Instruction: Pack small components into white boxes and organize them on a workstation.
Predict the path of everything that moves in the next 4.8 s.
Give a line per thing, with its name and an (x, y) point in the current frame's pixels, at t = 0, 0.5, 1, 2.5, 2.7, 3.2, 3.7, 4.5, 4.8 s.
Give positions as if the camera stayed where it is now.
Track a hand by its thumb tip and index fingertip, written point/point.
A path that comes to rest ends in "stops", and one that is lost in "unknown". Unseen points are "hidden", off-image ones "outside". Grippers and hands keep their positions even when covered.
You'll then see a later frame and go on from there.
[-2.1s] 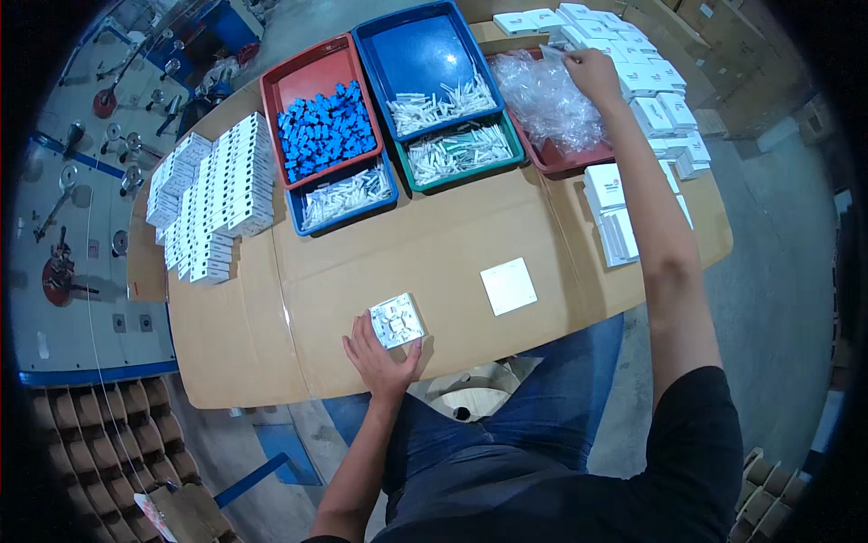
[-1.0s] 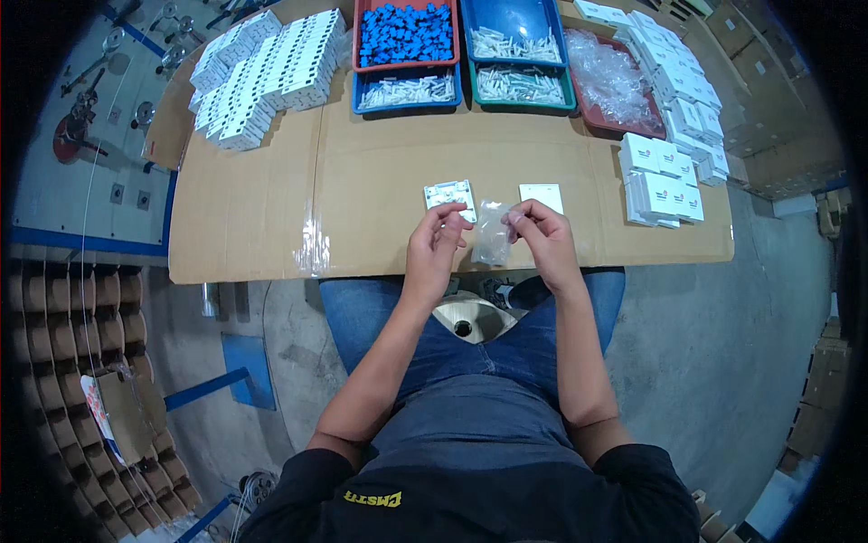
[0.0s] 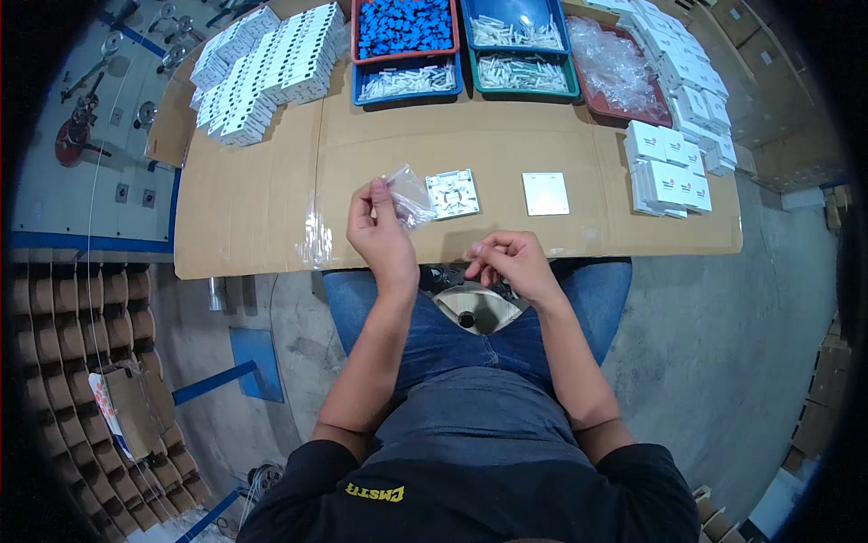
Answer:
small clear zip bag: (410, 198) (440, 208) (442, 213) (464, 200) (453, 212) (448, 205) (445, 209) (460, 215) (455, 230)
left hand: (375, 182)/(391, 181) (415, 194)/(421, 191) (415, 196)/(421, 192) (415, 196)/(418, 195) (441, 207)/(447, 210) (449, 220)/(451, 216) (457, 229)/(457, 227) (476, 241)/(469, 243) (434, 216)/(458, 225)
right hand: (470, 252)/(463, 259) (476, 230)/(470, 239) (466, 235)/(462, 246) (476, 211)/(472, 202) (465, 229)/(463, 207) (458, 241)/(459, 217) (466, 236)/(466, 220) (487, 225)/(475, 207) (478, 236)/(463, 218)

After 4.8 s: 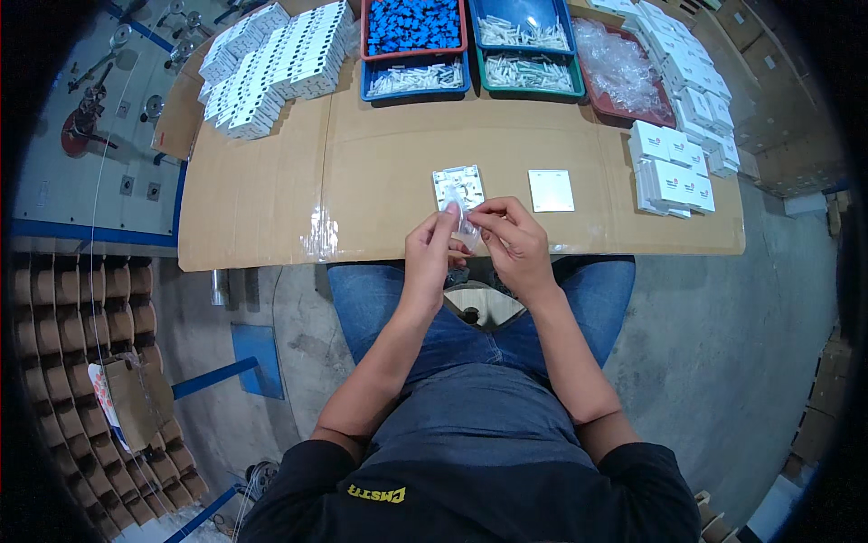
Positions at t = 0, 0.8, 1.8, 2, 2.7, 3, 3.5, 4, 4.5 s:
small clear zip bag: (462, 223) (451, 219) (459, 209) (457, 217) (468, 243) (464, 249) (456, 251) (459, 252) (430, 235)
left hand: (442, 209)/(465, 219) (426, 211)/(445, 204) (464, 227)/(457, 227) (456, 228)/(449, 225) (470, 266)/(474, 224) (464, 263)/(471, 232) (477, 272)/(454, 220) (485, 271)/(459, 225) (452, 241)/(428, 209)
right hand: (485, 229)/(470, 211) (482, 222)/(484, 212) (474, 226)/(481, 221) (479, 233)/(472, 218) (475, 250)/(469, 244) (470, 248)/(464, 240) (463, 247)/(444, 240) (477, 253)/(455, 257) (476, 231)/(474, 232)

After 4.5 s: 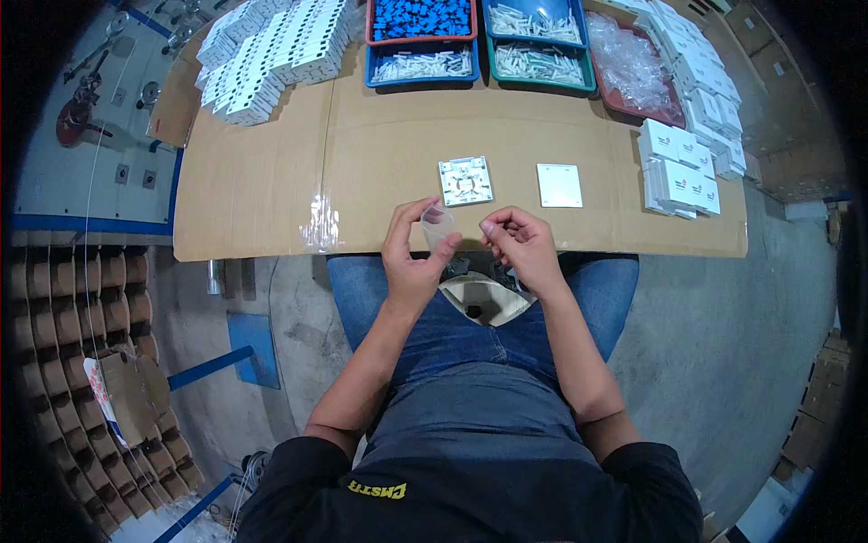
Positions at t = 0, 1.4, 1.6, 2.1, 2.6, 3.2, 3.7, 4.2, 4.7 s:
small clear zip bag: (438, 228) (429, 195) (427, 195) (429, 192) stops
small white plastic wall plug: hidden hidden (536, 27) (525, 62) (443, 168) (443, 164) hidden hidden hidden
left hand: (461, 235)/(437, 202) (444, 196)/(422, 177) (445, 193)/(421, 177) (450, 192)/(425, 174) stops
right hand: (484, 225)/(482, 226) (534, 32)/(534, 31) (535, 27)/(534, 25) (523, 58)/(525, 55) (454, 165)/(452, 159) (449, 160)/(448, 155) (463, 62)/(463, 60) (458, 55)/(459, 56) (460, 81)/(463, 79)

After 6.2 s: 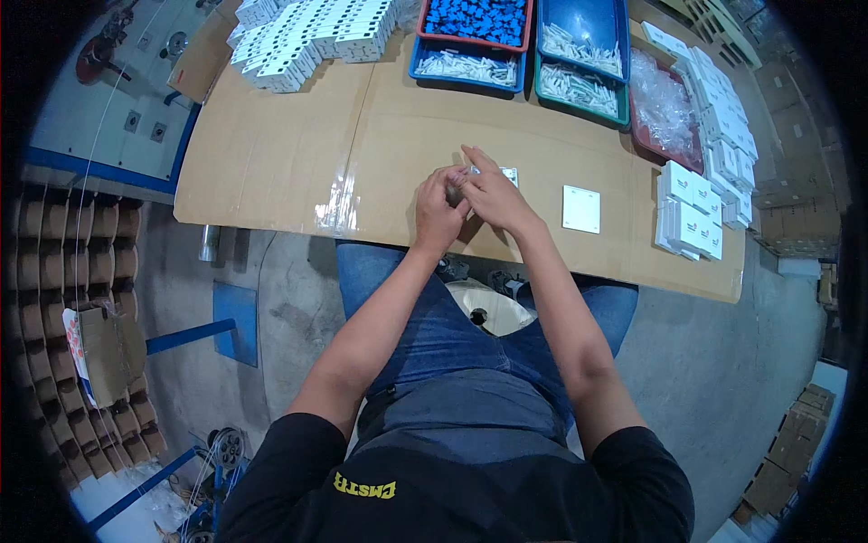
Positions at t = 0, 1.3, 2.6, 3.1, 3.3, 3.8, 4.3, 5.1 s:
small white plastic wall plug: hidden (575, 91) (463, 175) hidden hidden hidden hidden hidden
small white plastic wall plug: hidden hidden hidden hidden hidden hidden (614, 73) (468, 188)
right hand: (455, 177)/(455, 176) (582, 97)/(577, 94) (472, 180)/(471, 173) (484, 169)/(483, 167) (522, 134)/(521, 132) (609, 70)/(612, 69) (610, 72)/(611, 72) (479, 190)/(480, 181)

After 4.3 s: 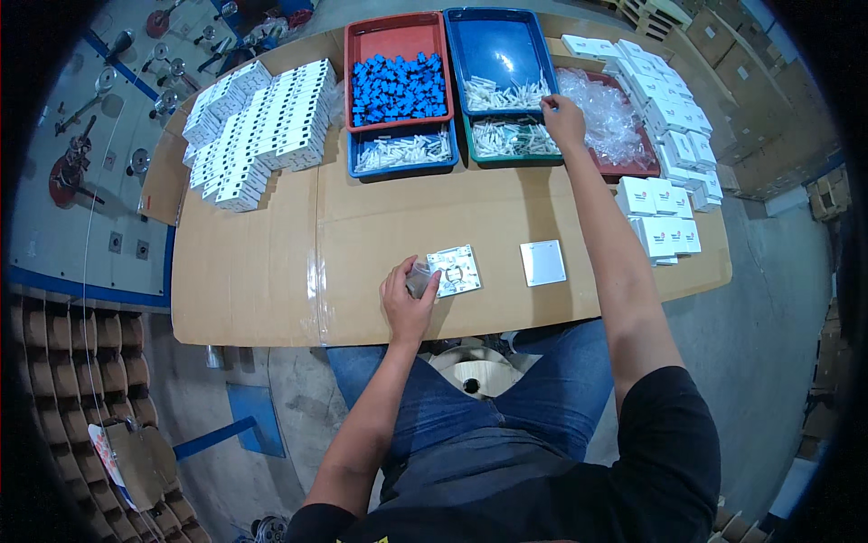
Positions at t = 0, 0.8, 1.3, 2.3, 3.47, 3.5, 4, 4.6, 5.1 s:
small clear zip bag: (419, 280) (427, 288) (418, 288) (393, 272) (405, 270) (405, 272) (426, 283) (433, 306) (455, 288)
small white plastic wall plug: (547, 103) (428, 276) hidden hidden hidden hidden hidden hidden hidden
left hand: (438, 274)/(415, 260) (444, 288)/(426, 266) (383, 278)/(415, 257) (357, 263)/(392, 246) (380, 253)/(413, 246) (379, 254)/(411, 247) (395, 270)/(432, 262) (406, 282)/(447, 282) (445, 279)/(474, 266)
right hand: (542, 103)/(544, 103) (438, 276)/(437, 266) (469, 266)/(468, 261) (469, 266)/(468, 261) (438, 138)/(437, 137) (439, 139)/(438, 138) (452, 252)/(448, 245) (450, 309)/(442, 299) (475, 274)/(470, 259)

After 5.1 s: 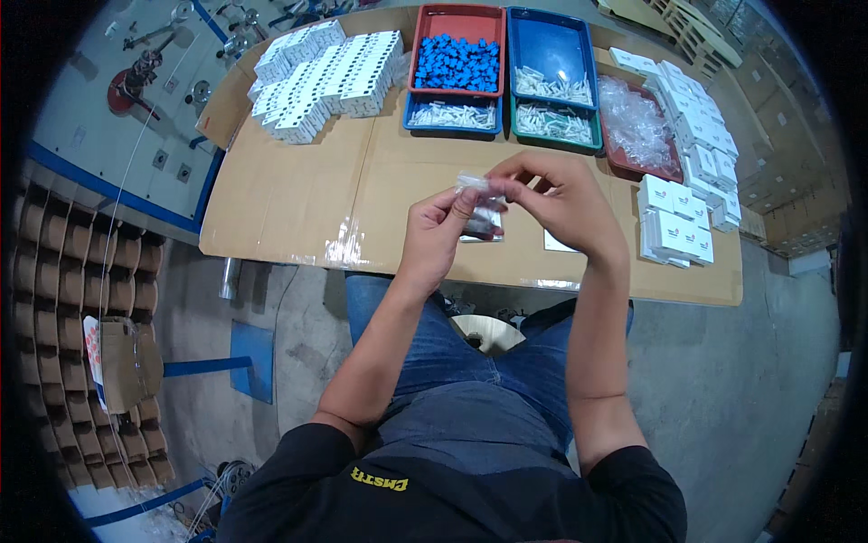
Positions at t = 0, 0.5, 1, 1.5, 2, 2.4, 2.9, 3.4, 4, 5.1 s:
small clear zip bag: (481, 204) (479, 208) (480, 208) (480, 209) (481, 211) (484, 214) (480, 217) (484, 216) (484, 232) (478, 229)
left hand: (474, 191)/(500, 195) (462, 193)/(479, 186) (452, 193)/(462, 186) (454, 196)/(458, 189) (457, 199)/(462, 191) unknown
right hand: (500, 189)/(498, 180) (501, 199)/(499, 189) (505, 206)/(504, 194) (504, 202)/(504, 196) (498, 206)/(501, 198) (494, 206)/(497, 197) (491, 210)/(492, 204) (486, 209)/(487, 203) (484, 211)/(487, 207) (489, 229)/(488, 222)

